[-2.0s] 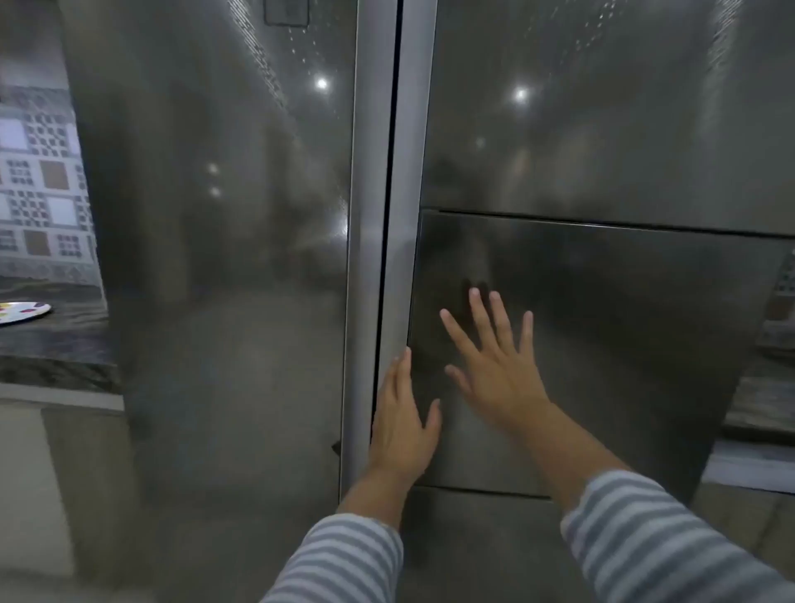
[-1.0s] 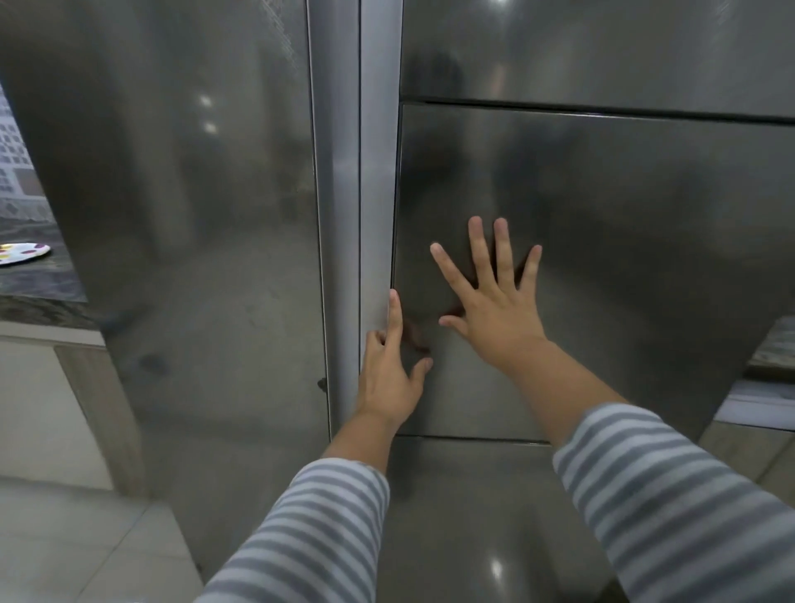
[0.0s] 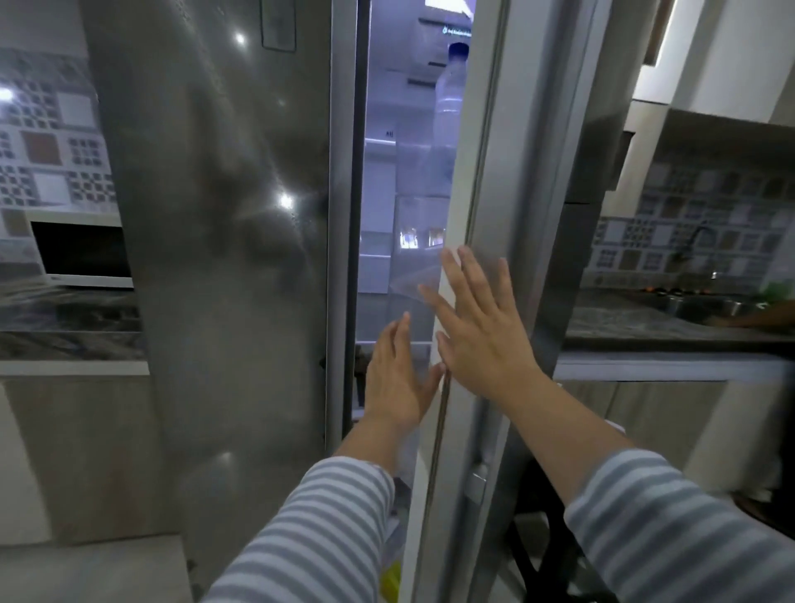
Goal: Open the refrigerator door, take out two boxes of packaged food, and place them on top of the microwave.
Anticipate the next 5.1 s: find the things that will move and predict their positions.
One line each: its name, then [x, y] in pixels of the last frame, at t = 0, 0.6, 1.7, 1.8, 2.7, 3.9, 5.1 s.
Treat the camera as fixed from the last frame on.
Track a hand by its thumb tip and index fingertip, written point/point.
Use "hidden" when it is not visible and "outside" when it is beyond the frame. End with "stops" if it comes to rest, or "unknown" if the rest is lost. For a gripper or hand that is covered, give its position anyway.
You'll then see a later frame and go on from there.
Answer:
steel right-hand refrigerator door: [522, 286] [611, 298] [664, 356] [656, 359] [579, 353] stops
sandwich in clear plastic box: [409, 237] [409, 237] [409, 237] [409, 237] [409, 237] [403, 238] [398, 252]
sandwich in clear plastic box: [436, 237] [436, 237] [436, 237] [436, 237] [436, 237] [436, 239] [437, 256]
left hand: [443, 361]/[401, 311] [570, 416]/[512, 324] [549, 428]/[542, 362] [511, 436]/[502, 383] [412, 358]/[406, 346] [412, 243]/[403, 225] [411, 256]/[395, 231]
right hand: [443, 334]/[423, 279] [554, 366]/[551, 295] [619, 439]/[592, 397] [577, 442]/[547, 409] [434, 361]/[433, 356] [429, 238]/[440, 228] [426, 262]/[448, 238]

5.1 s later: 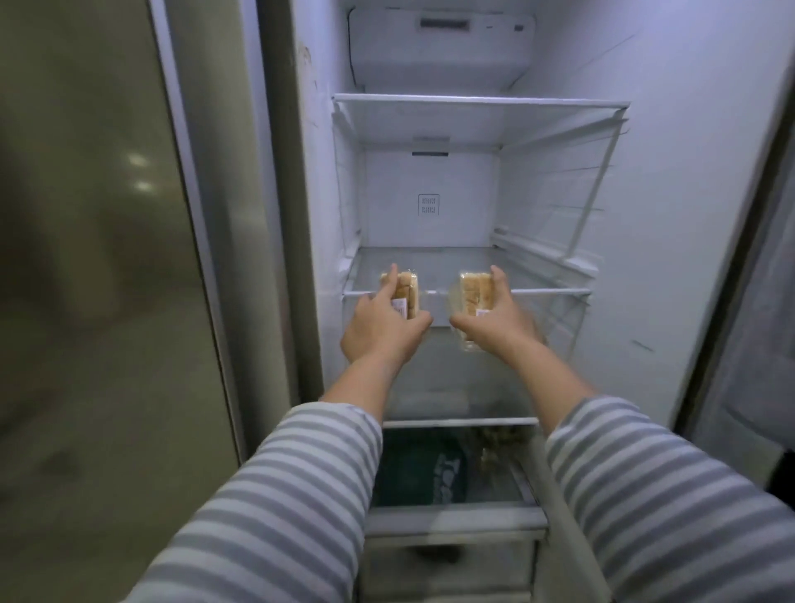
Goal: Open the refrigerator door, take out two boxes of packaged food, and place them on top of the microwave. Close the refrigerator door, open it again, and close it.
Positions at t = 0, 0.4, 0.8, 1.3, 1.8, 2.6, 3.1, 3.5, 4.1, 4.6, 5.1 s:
sandwich in clear plastic box: [400, 298] [366, 481] outside outside outside outside outside outside [6, 232] [47, 228] [29, 226]
sandwich in clear plastic box: [476, 302] [470, 457] outside outside outside outside outside outside [48, 233] [74, 229] [55, 227]
left hand: [424, 308]/[392, 260] [398, 504]/[352, 419] outside outside unknown
right hand: [454, 315]/[496, 266] [436, 486]/[498, 398] outside/[375, 537] outside outside outside outside outside [24, 237]/[61, 215] [57, 233]/[87, 212] [40, 233]/[74, 223]

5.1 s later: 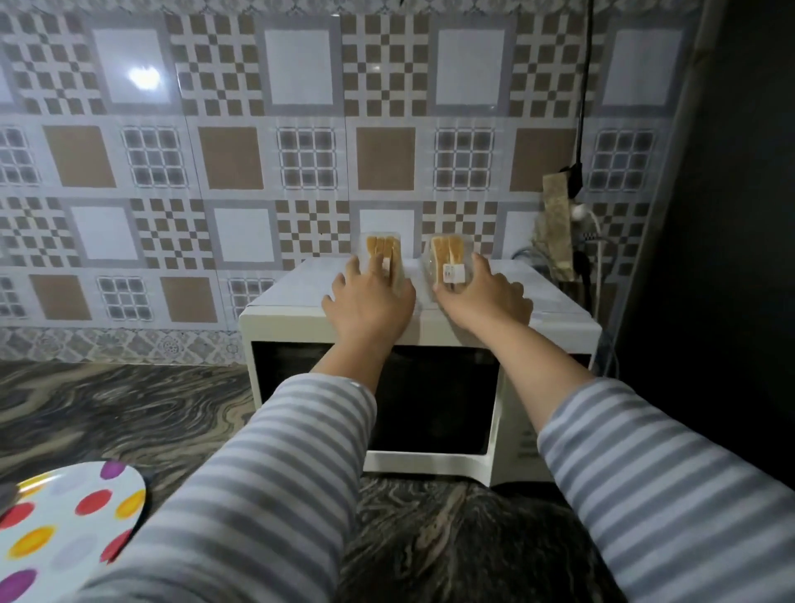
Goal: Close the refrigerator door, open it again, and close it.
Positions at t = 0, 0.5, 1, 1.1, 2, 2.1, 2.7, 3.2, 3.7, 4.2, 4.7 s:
sandwich in clear plastic box: [383, 257] [376, 279] [376, 279] hidden hidden hidden hidden hidden hidden hidden hidden
sandwich in clear plastic box: [448, 262] [448, 292] [448, 292] hidden hidden hidden hidden hidden hidden hidden hidden
left hand: [406, 273]/[378, 251] [403, 537]/[401, 516] outside unknown
right hand: [439, 278]/[478, 253] [483, 552]/[485, 520] outside unknown

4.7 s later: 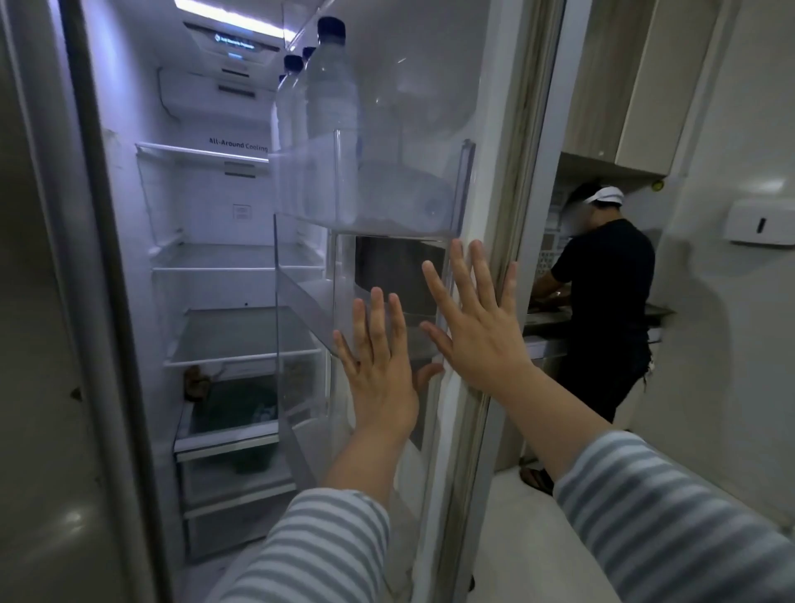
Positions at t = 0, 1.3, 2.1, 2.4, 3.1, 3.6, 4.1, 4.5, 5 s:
steel right-hand refrigerator door: [397, 292] [256, 336] [270, 291] [256, 289] [241, 283] [237, 306] [237, 306] [237, 306] hidden
left hand: [441, 359]/[386, 297] [247, 422]/[219, 353] [201, 367]/[159, 321] [192, 353]/[152, 307] [185, 349]/[152, 303] [97, 411]/[97, 390] outside outside outside
right hand: [424, 318]/[433, 257] [241, 351]/[239, 297] [211, 337]/[187, 295] [196, 325]/[175, 286] [183, 321]/[168, 285] [144, 402]/[136, 372] outside outside outside

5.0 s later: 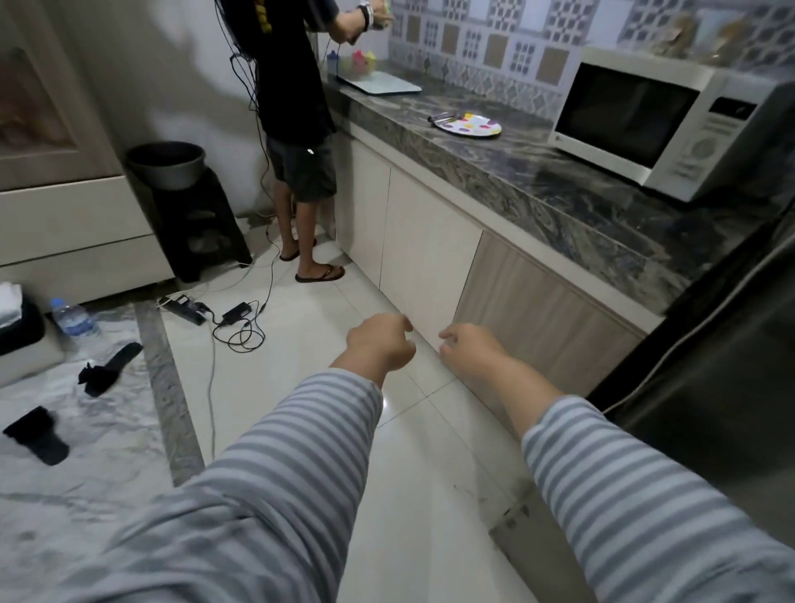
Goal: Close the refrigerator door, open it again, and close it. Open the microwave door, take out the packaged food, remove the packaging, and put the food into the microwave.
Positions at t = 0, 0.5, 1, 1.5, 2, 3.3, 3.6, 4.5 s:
white microwave door with dark window: [626, 114] [626, 114] [626, 114] [626, 114] [616, 108] [617, 110] [617, 106] [592, 111]
left hand: [406, 336]/[410, 323] [429, 219]/[432, 215] [528, 162]/[533, 164] [624, 117]/[635, 111] [694, 111]/[694, 96] [683, 126]/[704, 77] [681, 110]/[697, 74] [634, 63]/[648, 54]
right hand: [443, 346]/[439, 336] [452, 228]/[454, 225] [549, 167]/[552, 167] [651, 122]/[657, 120] [716, 88]/[741, 64] [723, 94]/[740, 66] [731, 79]/[737, 67] [643, 71]/[666, 57]

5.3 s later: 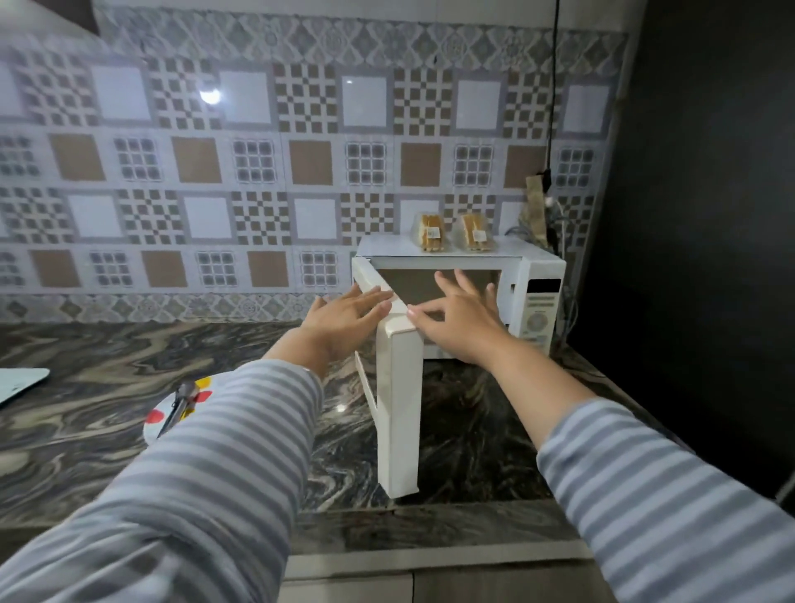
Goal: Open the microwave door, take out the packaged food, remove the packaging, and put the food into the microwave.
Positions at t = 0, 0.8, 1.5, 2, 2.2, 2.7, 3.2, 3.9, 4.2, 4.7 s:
sandwich in clear plastic box: [430, 233] [430, 233] [432, 227] [433, 229] [441, 230] [467, 307] [469, 415] [474, 408] stops
sandwich in clear plastic box: [475, 233] [475, 233] [470, 230] [469, 232] [480, 234] [521, 309] [538, 418] [552, 400] stops
white microwave door with dark window: [383, 367] [349, 359] stops
left hand: [389, 301]/[395, 290] [445, 264]/[436, 248] [446, 223]/[436, 207] [445, 233]/[429, 206] [455, 235]/[437, 206] [488, 314]/[464, 281] [494, 423]/[468, 384] [491, 393]/[466, 368] [488, 435]/[458, 396] [487, 442]/[452, 401]
right hand: [407, 307]/[403, 309] [448, 272]/[450, 269] [464, 215]/[467, 199] [459, 228]/[465, 210] [469, 231]/[475, 210] [506, 305]/[511, 284] [525, 414]/[526, 382] [521, 393]/[520, 371] [495, 437]/[487, 432] [499, 432]/[493, 434]

